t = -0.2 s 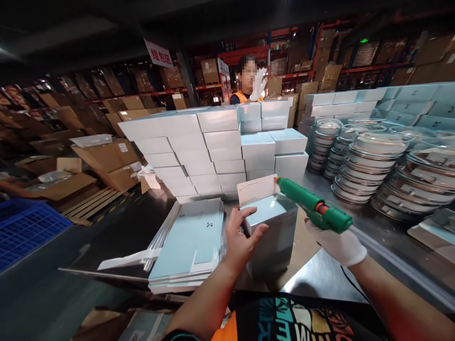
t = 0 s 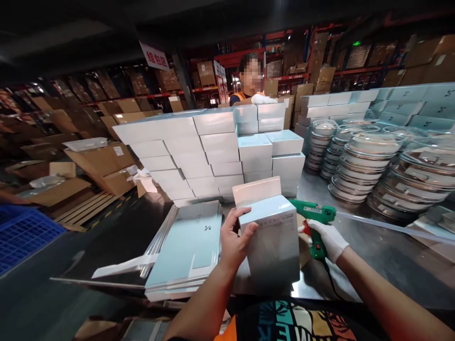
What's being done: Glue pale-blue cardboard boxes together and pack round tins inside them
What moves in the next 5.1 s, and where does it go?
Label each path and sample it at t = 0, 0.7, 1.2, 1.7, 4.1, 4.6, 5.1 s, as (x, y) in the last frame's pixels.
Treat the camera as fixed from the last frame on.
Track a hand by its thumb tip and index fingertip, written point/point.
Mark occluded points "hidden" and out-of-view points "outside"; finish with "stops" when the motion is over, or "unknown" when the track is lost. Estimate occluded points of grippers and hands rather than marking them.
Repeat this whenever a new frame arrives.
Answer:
pale-blue cardboard box: (270, 242) (280, 252) (281, 252) (252, 205) (272, 239) stops
green hot glue gun: (314, 218) (315, 233) stops
round tin with clear lid: (371, 144) (371, 144) (371, 144) (369, 145) (268, 228) stops
left hand: (255, 222)/(250, 212) (266, 229)/(258, 216) (284, 246)/(286, 214) (239, 224)/(221, 207) unknown
right hand: (305, 219)/(304, 228) (293, 233)/(285, 206) (292, 244)/(283, 206) (376, 147)/(376, 147) unknown

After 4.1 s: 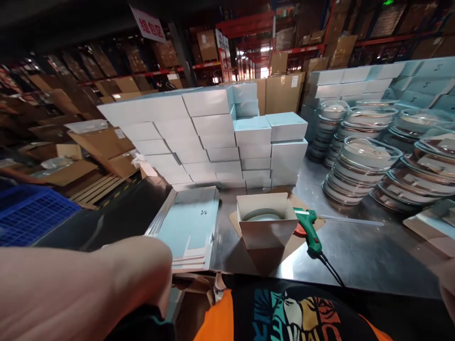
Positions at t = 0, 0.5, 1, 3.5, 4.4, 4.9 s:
pale-blue cardboard box: (267, 227) (267, 227) (267, 227) (267, 226) (272, 245) (266, 214)

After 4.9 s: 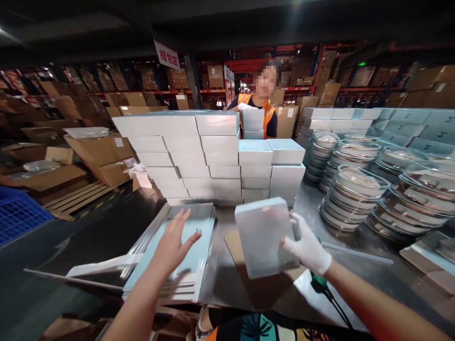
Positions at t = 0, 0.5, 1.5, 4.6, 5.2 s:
pale-blue cardboard box: (265, 237) (255, 141) stops
pale-blue cardboard box: (181, 244) (174, 244) (260, 237) (299, 272) (311, 257)
left hand: (197, 233)/(190, 213) (169, 242)/(155, 239) (241, 248)/(250, 224) (261, 243)/(253, 223) (263, 245)/(268, 209)
right hand: (278, 235)/(283, 212) (268, 127)/(268, 136) (290, 230)/(272, 207) (290, 253)/(288, 228) unknown

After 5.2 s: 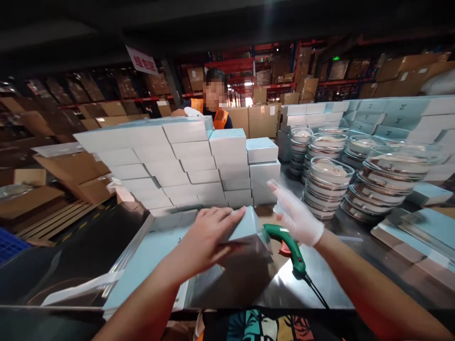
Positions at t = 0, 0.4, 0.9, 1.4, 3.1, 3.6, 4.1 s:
pale-blue cardboard box: (238, 244) (237, 212) (242, 222) (257, 248) (242, 249) (235, 254) (245, 250)
green hot glue gun: (286, 241) (286, 241) (286, 241) (286, 241) (270, 247) (290, 226) (296, 247)
round tin with clear lid: (331, 171) (329, 172) (298, 196) (253, 237) hidden hidden hidden
left hand: (235, 241)/(237, 206) (223, 239)/(209, 216) (235, 249)/(221, 225) (246, 266)/(236, 235) (248, 250)/(239, 232) (229, 238)/(226, 226) (235, 243)/(236, 230)

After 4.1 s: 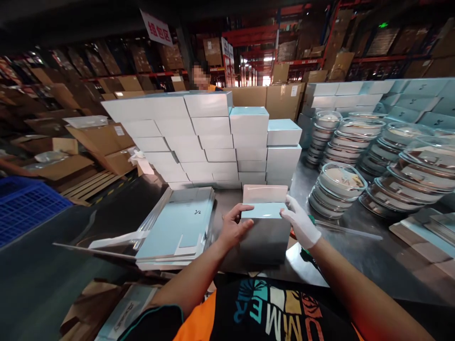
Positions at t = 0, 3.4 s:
pale-blue cardboard box: (264, 227) (253, 106)
pale-blue cardboard box: (178, 223) (272, 215)
left hand: (252, 220)/(252, 210) (260, 223)/(238, 195)
right hand: (279, 205)/(275, 197) (288, 215)/(283, 184)

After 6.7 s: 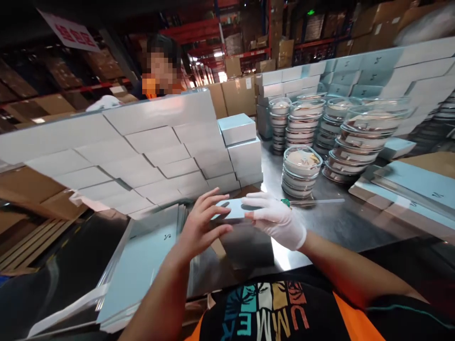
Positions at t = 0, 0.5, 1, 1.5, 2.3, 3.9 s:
pale-blue cardboard box: (240, 232) (190, 168) (234, 194) (246, 219) (230, 237) (231, 227)
green hot glue gun: (286, 203) (286, 203) (286, 203) (286, 203) (286, 203) (232, 229)
round tin with clear lid: (302, 159) (300, 156) (310, 148) (274, 206) (224, 223) hidden
left hand: (235, 227)/(234, 213) (175, 204)/(141, 188) (223, 227)/(204, 207) (236, 244)/(222, 223) (217, 248)/(220, 230) (225, 226)/(216, 218)
right hand: (249, 224)/(238, 220) (304, 167)/(304, 163) (318, 144)/(318, 146) (275, 191)/(284, 201) (245, 229)/(238, 215) (246, 235)/(249, 234)

